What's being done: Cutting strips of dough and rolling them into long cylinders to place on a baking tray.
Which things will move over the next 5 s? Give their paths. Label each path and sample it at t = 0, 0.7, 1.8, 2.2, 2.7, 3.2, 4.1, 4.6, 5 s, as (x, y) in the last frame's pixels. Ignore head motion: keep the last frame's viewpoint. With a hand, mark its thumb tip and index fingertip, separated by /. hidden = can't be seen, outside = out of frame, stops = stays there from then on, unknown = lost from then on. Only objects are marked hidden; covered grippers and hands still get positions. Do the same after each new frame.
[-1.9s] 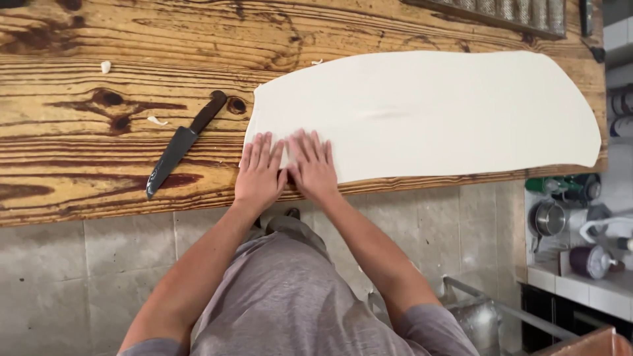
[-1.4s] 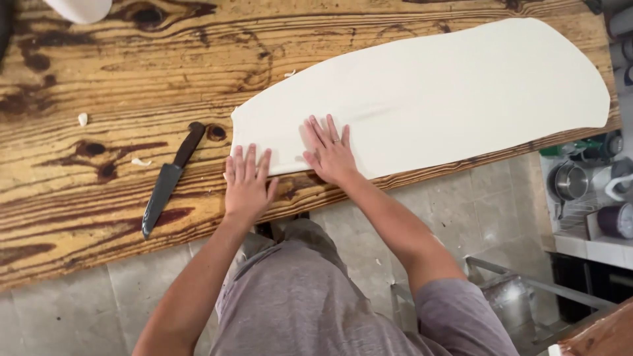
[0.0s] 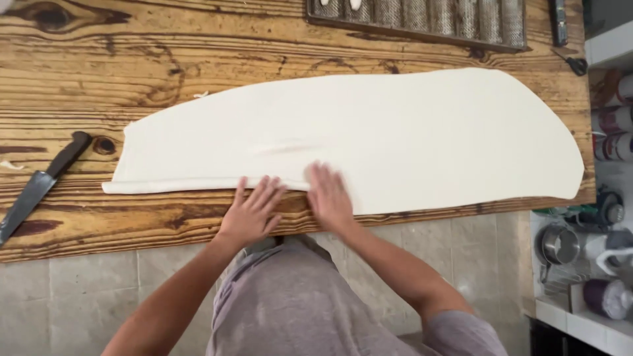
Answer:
large flat dough sheet: (356, 140) (339, 134) (359, 134) (389, 129) (455, 125) (501, 123) (443, 129) (398, 119) (382, 130)
left hand: (284, 218)/(288, 187) (323, 200)/(326, 170) (391, 190)/(390, 161) (411, 189)/(412, 164) (433, 185)/(435, 159) (470, 194)/(475, 166) (493, 190)/(510, 166) (509, 175)/(513, 153) (531, 172)/(520, 148)
right hand: (306, 192)/(308, 168) (362, 168)/(374, 145) (406, 170)/(416, 143) (426, 168)/(436, 144) (446, 165)/(454, 142) (483, 190)/(485, 166) (487, 187)/(492, 167) (505, 164)/(511, 141) (527, 158)/(543, 132)

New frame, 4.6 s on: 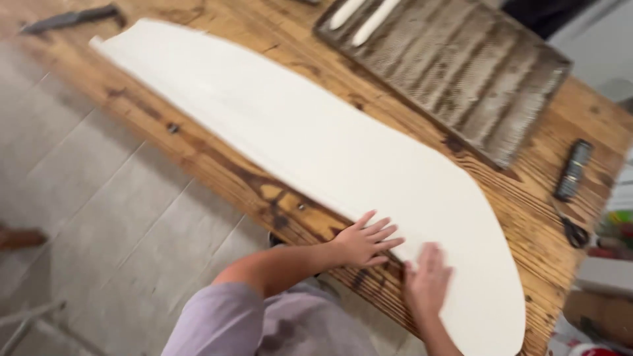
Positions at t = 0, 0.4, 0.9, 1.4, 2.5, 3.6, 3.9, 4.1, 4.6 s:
large flat dough sheet: (331, 148) (308, 151) (334, 181) (340, 173) (324, 159) (326, 140) (330, 143) (321, 146) (321, 146)
left hand: (387, 261)/(403, 240) (409, 272)/(420, 246) (398, 293)/(419, 265) (427, 325)/(452, 309) (473, 317)/(492, 293) (246, 154)/(236, 135) (163, 92)/(146, 74) (136, 69)/(115, 53) (130, 66)/(106, 44)
right hand: (409, 264)/(430, 246) (431, 270)/(466, 257) (440, 292)/(470, 283) (444, 323)/(466, 311) (501, 305)/(516, 286) (410, 275)/(425, 258) (322, 173)/(328, 149) (243, 96)/(243, 71) (106, 26)/(90, 10)

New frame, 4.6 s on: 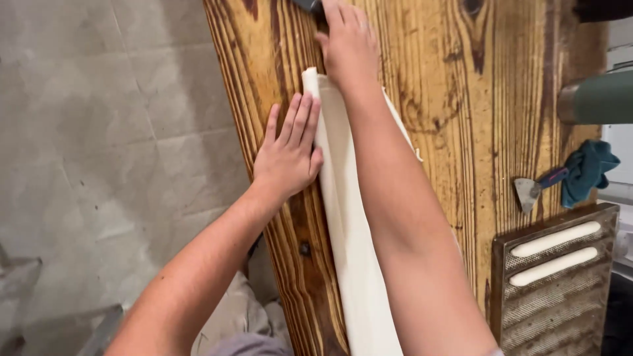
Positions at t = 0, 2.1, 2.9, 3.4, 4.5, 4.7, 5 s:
kitchen knife with dark handle: (313, 6) outside outside outside outside outside outside
left hand: (318, 147)/(317, 103) (342, 320)/(355, 295) outside outside outside outside outside
right hand: (322, 37)/(326, 3) outside outside outside outside outside outside

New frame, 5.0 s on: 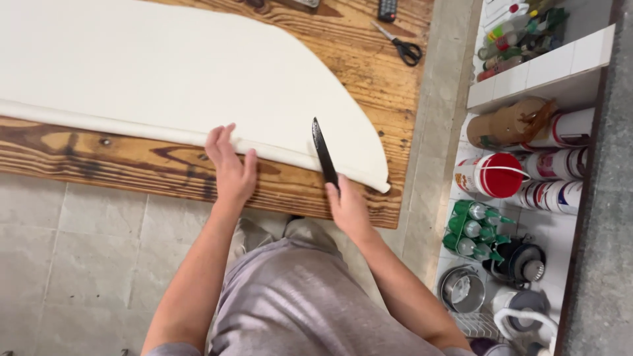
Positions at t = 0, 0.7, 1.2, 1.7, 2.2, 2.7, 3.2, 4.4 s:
kitchen knife with dark handle: (329, 172) (114, 203) (90, 123) outside outside outside outside outside
left hand: (252, 151)/(233, 126) (41, 182)/(53, 174) (52, 114)/(18, 83) outside outside outside outside outside
right hand: (323, 187)/(325, 175) (163, 215)/(180, 178) (161, 146)/(147, 128) (66, 150)/(83, 128) outside outside outside outside

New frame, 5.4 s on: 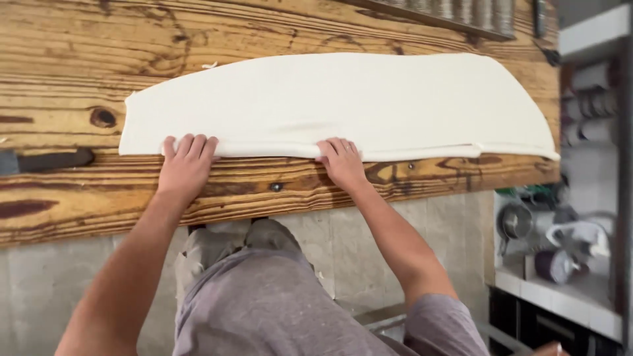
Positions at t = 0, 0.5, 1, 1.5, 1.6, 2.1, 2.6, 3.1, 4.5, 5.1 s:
long rolled dough cylinder: (265, 149) (237, 184) (233, 176) (237, 175) (236, 185) (240, 184) (238, 165) (232, 198) (238, 199) (239, 191)
left hand: (214, 163)/(211, 144) (263, 204)/(252, 171) (234, 189)/(222, 156) (197, 184)/(182, 152) (194, 209)/(181, 176) (178, 203)/(158, 166) (183, 162)/(174, 131) (216, 178)/(224, 163) (195, 172)/(199, 146) (213, 190)/(203, 151)
right hand: (316, 160)/(318, 147) (257, 200)/(254, 172) (270, 178)/(273, 151) (296, 170)/(299, 146) (299, 192)/(301, 166) (308, 188)/(311, 159) (298, 158)/(300, 135) (285, 169)/(264, 156) (287, 169)/(284, 147) (288, 182)/(282, 153)

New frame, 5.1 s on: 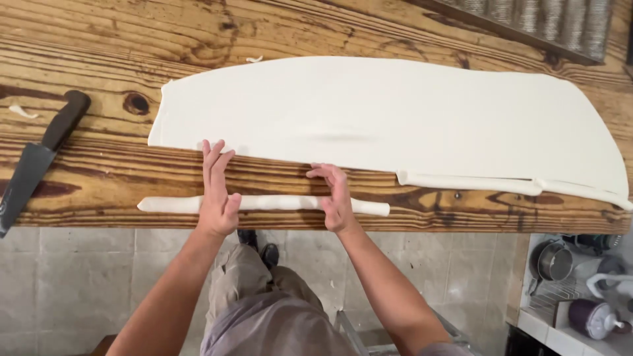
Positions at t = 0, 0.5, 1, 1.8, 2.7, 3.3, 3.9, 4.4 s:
long rolled dough cylinder: (269, 203) (265, 200) (268, 219) (268, 192) (265, 205) (264, 204) (261, 213) (261, 217)
left hand: (243, 199)/(237, 153) (232, 166)/(233, 131) (239, 220)/(241, 180) (233, 160)/(235, 126) (237, 199)/(241, 164) (244, 186)/(249, 162) (241, 210)/(227, 180) (230, 220)/(230, 202)
right hand: (324, 200)/(321, 165) (332, 174)/(335, 145) (330, 205)/(330, 176) (327, 176)/(332, 140) (328, 196)/(341, 161) (321, 194)/(339, 162) (303, 195)/(304, 167) (299, 226)/(299, 206)

